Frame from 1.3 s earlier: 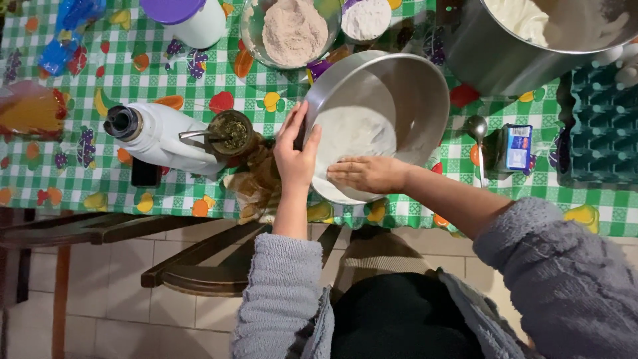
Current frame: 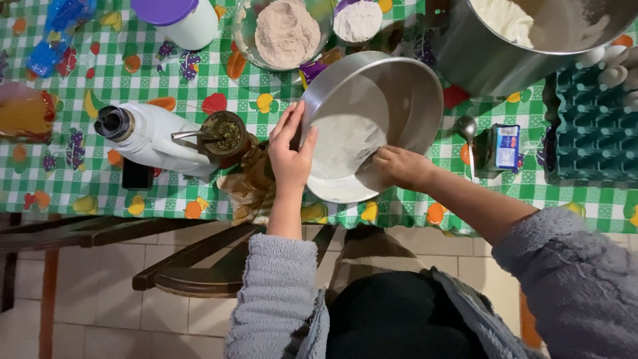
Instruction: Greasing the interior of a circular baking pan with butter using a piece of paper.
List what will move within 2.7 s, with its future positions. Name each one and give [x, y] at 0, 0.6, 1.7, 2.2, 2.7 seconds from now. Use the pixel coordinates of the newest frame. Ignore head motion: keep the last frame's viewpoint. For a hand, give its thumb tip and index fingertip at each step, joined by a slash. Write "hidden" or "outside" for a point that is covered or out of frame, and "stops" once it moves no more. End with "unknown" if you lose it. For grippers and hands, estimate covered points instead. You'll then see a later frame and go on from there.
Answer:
round metal baking pan: [371, 125] [372, 126] [389, 104] [382, 111] [386, 112]
white greasing paper: [344, 158] [346, 158] [374, 127] [358, 154] [356, 149]
left hand: [315, 127]/[301, 103] [318, 128]/[304, 106] [365, 165]/[337, 108] [351, 149]/[332, 113] [344, 145]/[321, 110]
right hand: [386, 177]/[381, 168] [381, 172]/[381, 168] [369, 125]/[336, 120] [350, 183]/[343, 168] [347, 187]/[347, 187]

